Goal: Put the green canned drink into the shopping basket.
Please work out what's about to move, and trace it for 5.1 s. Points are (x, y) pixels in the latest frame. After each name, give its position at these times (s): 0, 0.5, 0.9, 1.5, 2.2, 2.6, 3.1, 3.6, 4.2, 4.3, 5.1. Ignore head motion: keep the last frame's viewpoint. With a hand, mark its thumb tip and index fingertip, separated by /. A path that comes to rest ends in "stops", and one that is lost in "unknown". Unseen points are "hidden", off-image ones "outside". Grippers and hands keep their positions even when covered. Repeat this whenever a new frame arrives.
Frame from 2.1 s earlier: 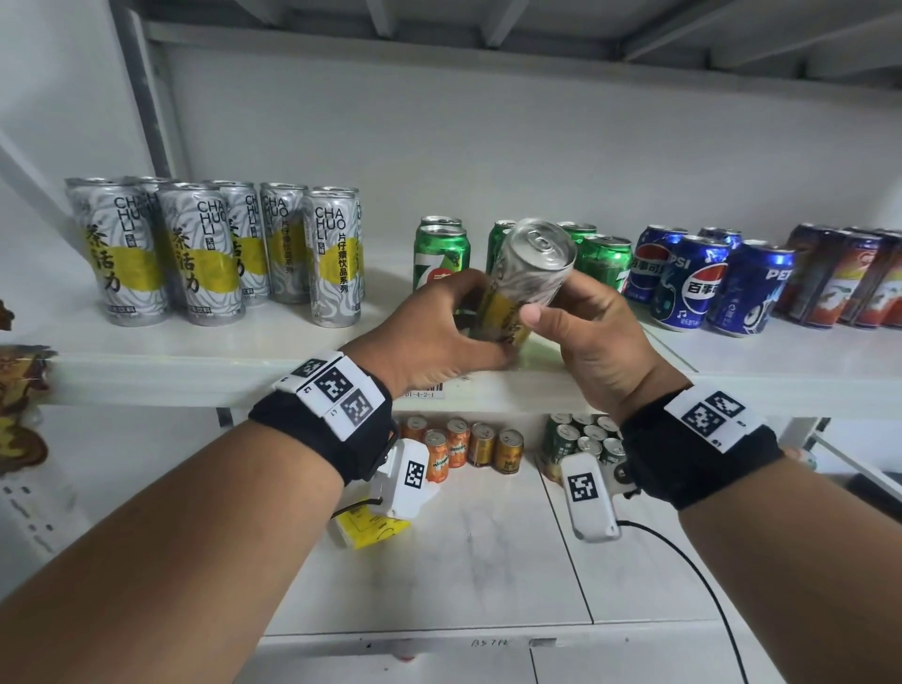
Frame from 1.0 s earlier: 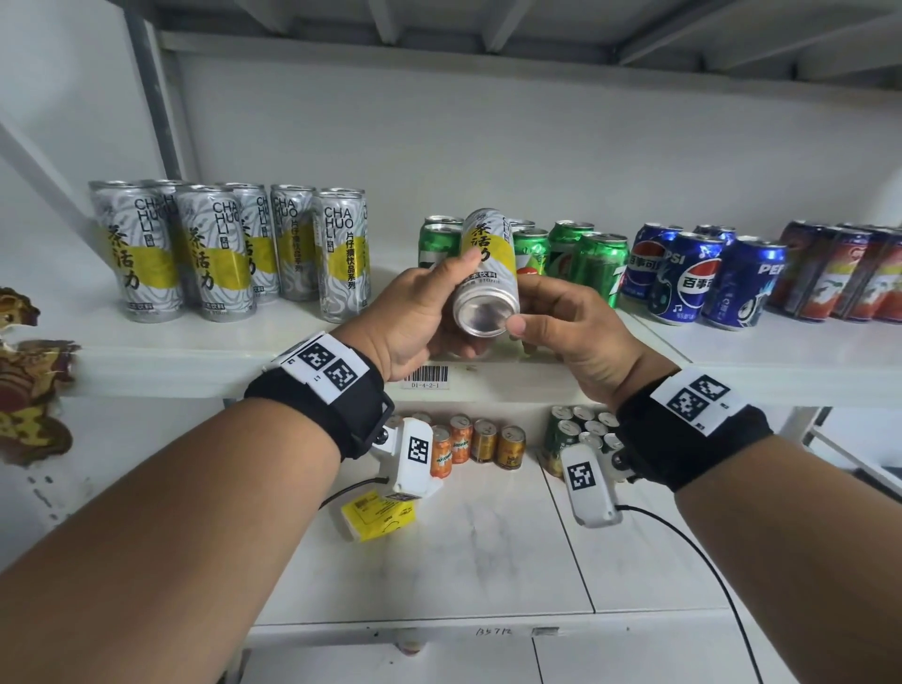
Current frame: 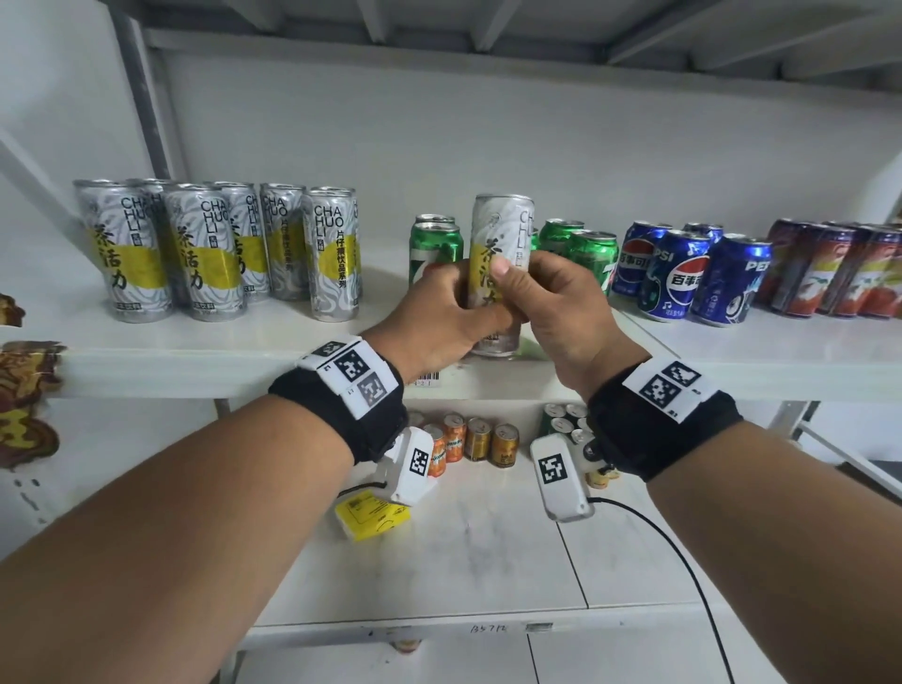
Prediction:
silver and yellow tea can: (499, 274) (506, 271) (494, 275) (574, 263) (749, 282) stops
silver and yellow tea can: (333, 254) (333, 254) (333, 254) (333, 254) (333, 254) (333, 254) (333, 254) (329, 258) (387, 261) (417, 260) (616, 258)
left hand: (515, 308)/(509, 289) (521, 315)/(518, 263) (510, 327)/(515, 270) (571, 309)/(576, 261) (717, 280)/(703, 273) (691, 232)/(682, 230) (358, 189)/(345, 168) (258, 218)/(260, 195) (400, 275)/(396, 261) (434, 272)/(432, 256) (648, 225)/(622, 259)
right hand: (496, 263)/(489, 271) (485, 273)/(504, 233) (488, 255)/(494, 241) (582, 213)/(585, 214) (731, 225)/(728, 218) (703, 209)/(695, 191) (408, 185)/(401, 162) (296, 226)/(308, 221) (355, 201)/(356, 190) (392, 198)/(393, 180) (667, 299)/(652, 296)

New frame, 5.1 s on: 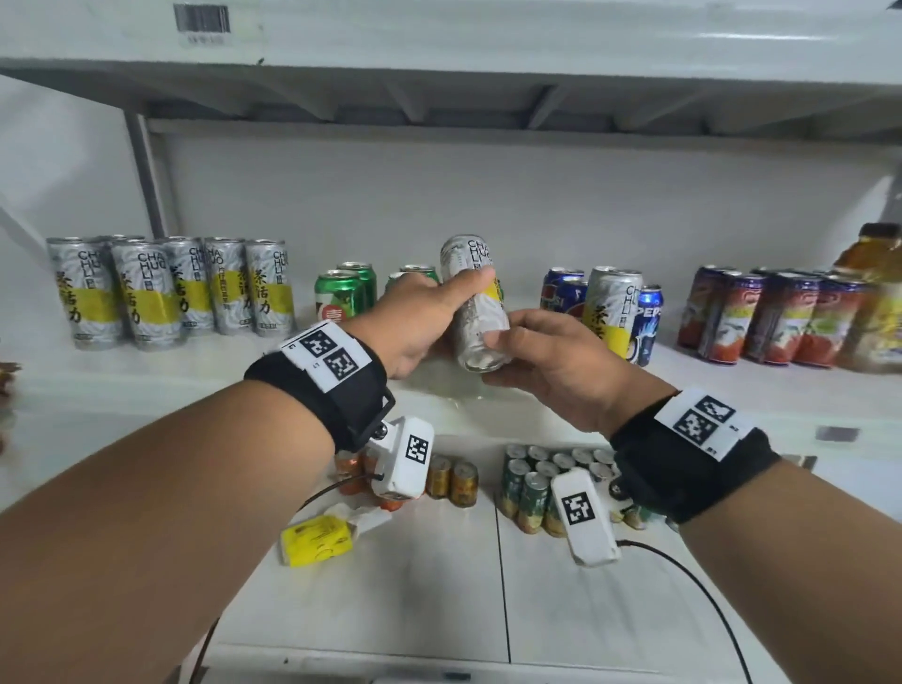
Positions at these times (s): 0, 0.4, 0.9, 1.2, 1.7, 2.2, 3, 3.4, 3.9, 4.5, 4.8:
silver and yellow tea can: (612, 313) (612, 313) (612, 313) (612, 313) (612, 313) (612, 313) (612, 313) (609, 338) (747, 410) outside outside
silver and yellow tea can: (475, 302) (477, 308) (431, 284) (399, 302) (397, 313) (419, 301) (501, 315) (541, 335) (661, 386) outside outside
left hand: (490, 273)/(485, 303) (497, 273)/(491, 306) (450, 288)/(442, 295) (418, 286)/(416, 303) (418, 311)/(409, 305) (432, 347)/(423, 283) (534, 300)/(505, 277) (573, 316)/(555, 282) (719, 369)/(719, 317) outside outside
right hand: (488, 340)/(482, 337) (500, 335)/(489, 345) (443, 356)/(439, 337) (416, 370)/(414, 346) (426, 354)/(418, 343) (409, 330)/(432, 276) (570, 269)/(574, 241) (587, 318)/(587, 281) (693, 396)/(726, 342) outside outside

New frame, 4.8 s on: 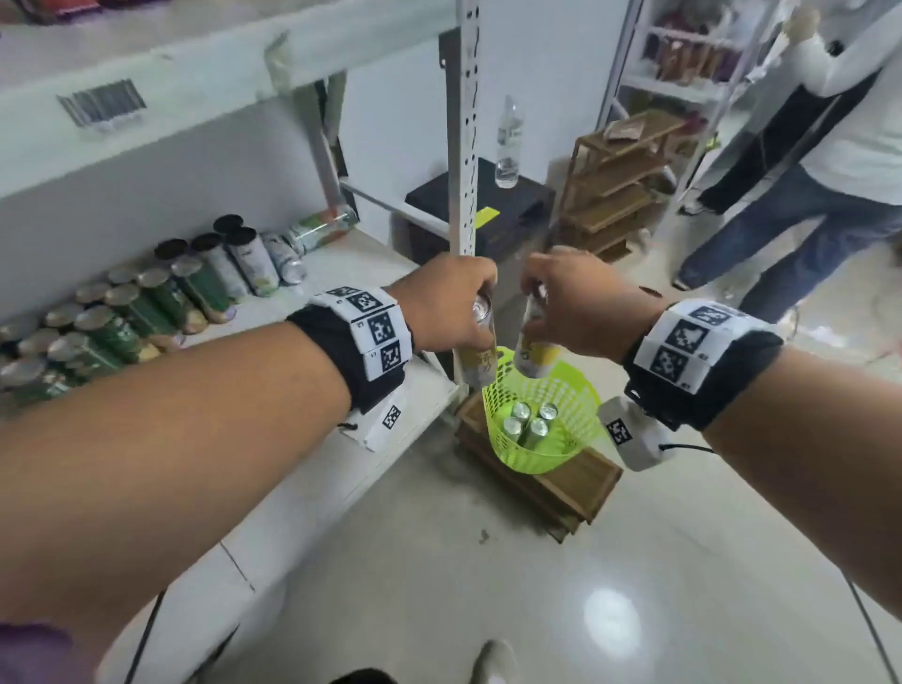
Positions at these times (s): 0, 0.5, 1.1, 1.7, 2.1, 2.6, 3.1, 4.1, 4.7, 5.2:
silver and yellow tea can: (537, 338) (557, 364) (560, 417) (560, 421) (561, 424) (561, 424) hidden hidden hidden hidden
silver and yellow tea can: (476, 346) (522, 358) (528, 430) (531, 437) (529, 441) (529, 441) hidden hidden hidden hidden
left hand: (488, 342)/(481, 305) (527, 359)/(529, 337) (535, 428)/(529, 413) (530, 431)/(525, 427) (512, 362)/(500, 359) (285, 399)/(239, 391) unknown
right hand: (525, 333)/(529, 302) (560, 359)/(557, 343) (563, 413)/(561, 405) (546, 422)/(551, 413) (523, 350)/(521, 347) (313, 373)/(290, 348) unknown

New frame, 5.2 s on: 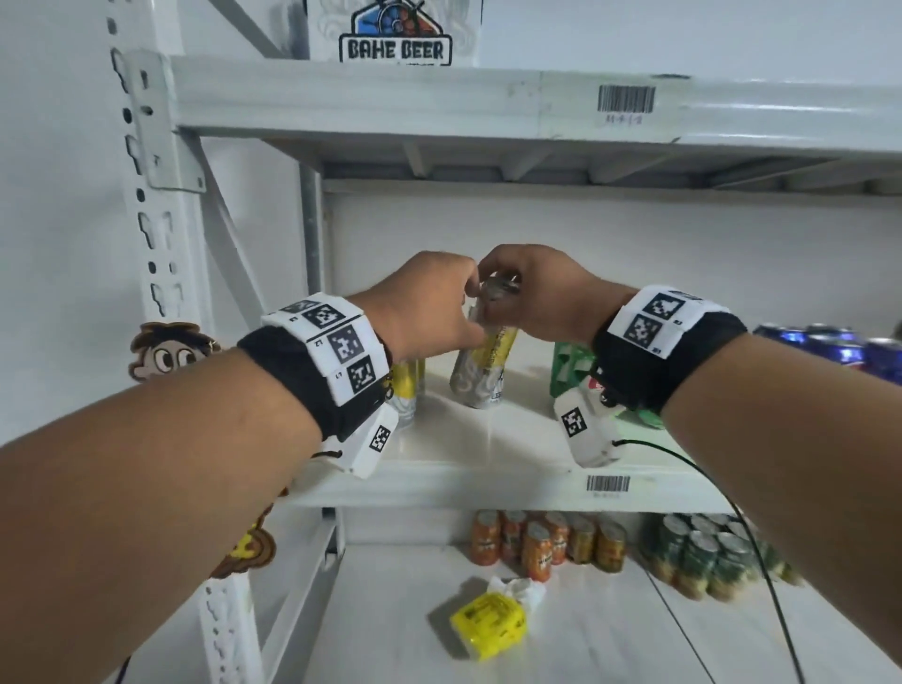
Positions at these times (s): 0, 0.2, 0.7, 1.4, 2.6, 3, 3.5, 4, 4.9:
silver and yellow tea can: (486, 343) (539, 355) (666, 385) (675, 388) (687, 398) (692, 387) (688, 394) (683, 393) (691, 390)
left hand: (482, 330)/(474, 297) (536, 372)/(510, 335) (682, 401)/(654, 389) (700, 428)/(654, 385) (682, 448)/(655, 392) (697, 445)/(655, 391) (702, 433)/(661, 411) (698, 438)/(652, 407) (731, 456)/(669, 400)
right hand: (484, 311)/(479, 283) (520, 311)/(521, 287) (670, 342)/(674, 319) (688, 382)/(675, 380) (742, 421)/(680, 386) (732, 393)/(681, 368) (699, 387)/(675, 397) (692, 403)/(684, 399) (700, 393)/(681, 391)

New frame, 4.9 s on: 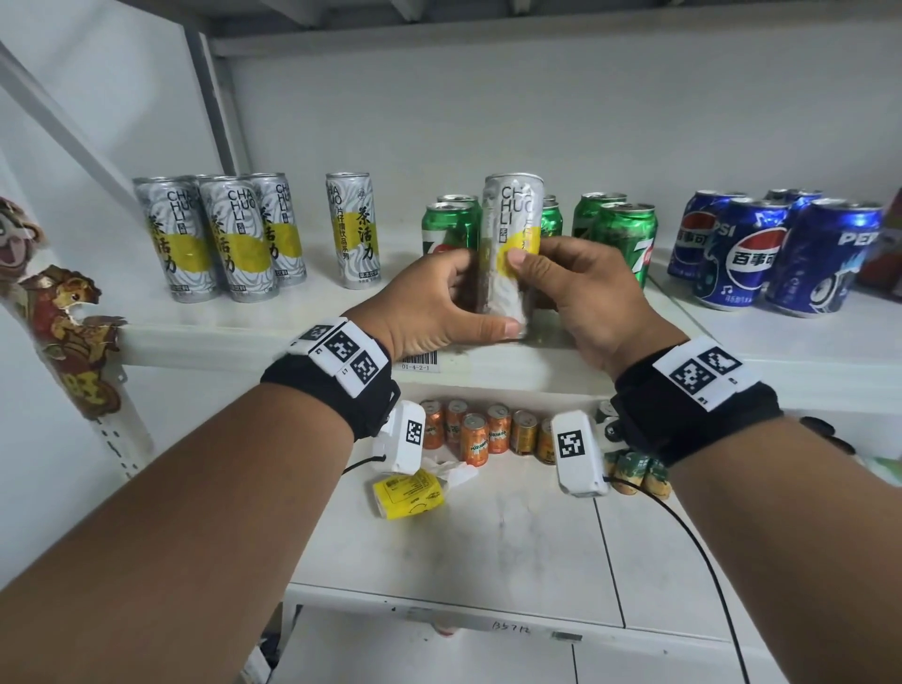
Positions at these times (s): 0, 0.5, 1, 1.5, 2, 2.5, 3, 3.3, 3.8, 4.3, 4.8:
silver and yellow tea can: (509, 255) (505, 257) (515, 254) (507, 253) (510, 251) (512, 253) (503, 258) (502, 259) (502, 260) (404, 241) (264, 201)
left hand: (522, 325)/(505, 271) (524, 326)/(504, 268) (516, 316)/(498, 280) (509, 301)/(500, 279) (509, 320)/(496, 263) (507, 312)/(497, 265) (519, 311)/(501, 265) (523, 314)/(497, 261) (523, 320)/(505, 271) (429, 297)/(418, 252) (295, 171)/(269, 136)
right hand: (515, 257)/(507, 257) (508, 264)/(509, 254) (509, 256)/(509, 265) (514, 256)/(516, 254) (487, 283)/(517, 245) (516, 258)/(520, 239) (513, 269)/(517, 249) (500, 264)/(503, 244) (507, 264)/(510, 248) (362, 190)/(407, 164) (309, 92)/(320, 119)

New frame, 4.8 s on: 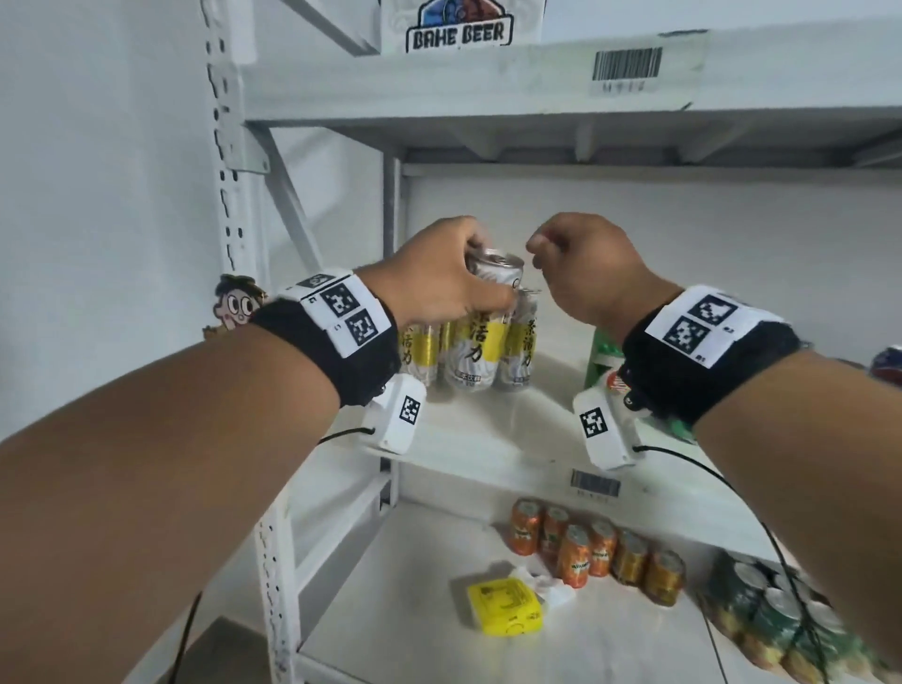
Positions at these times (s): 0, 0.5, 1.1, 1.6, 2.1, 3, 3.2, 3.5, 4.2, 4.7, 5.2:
silver and yellow tea can: (481, 322) (472, 323) (493, 337) stops
silver and yellow tea can: (519, 338) (513, 344) (553, 356) (551, 332) (668, 375) (764, 412) (775, 413) (774, 413) (774, 413) (790, 411) (796, 417)
left hand: (515, 299)/(489, 265) (498, 304)/(483, 278) (511, 312)/(496, 297) (543, 330)/(525, 318) (686, 404)/(674, 386) (798, 477)/(748, 402) (792, 472)/(756, 412) (809, 477)/(772, 412) (806, 489)/(776, 405) (800, 497)/(773, 418) (821, 494)/(761, 414)
right hand: (534, 235)/(531, 253) (505, 303)/(530, 297) (528, 303)/(542, 298) (540, 275)/(544, 272) (676, 318)/(693, 301) (768, 414)/(772, 400) (779, 411)/(764, 400) (786, 423)/(764, 398) (785, 425)/(783, 405) (781, 449)/(780, 397) (811, 424)/(777, 402)

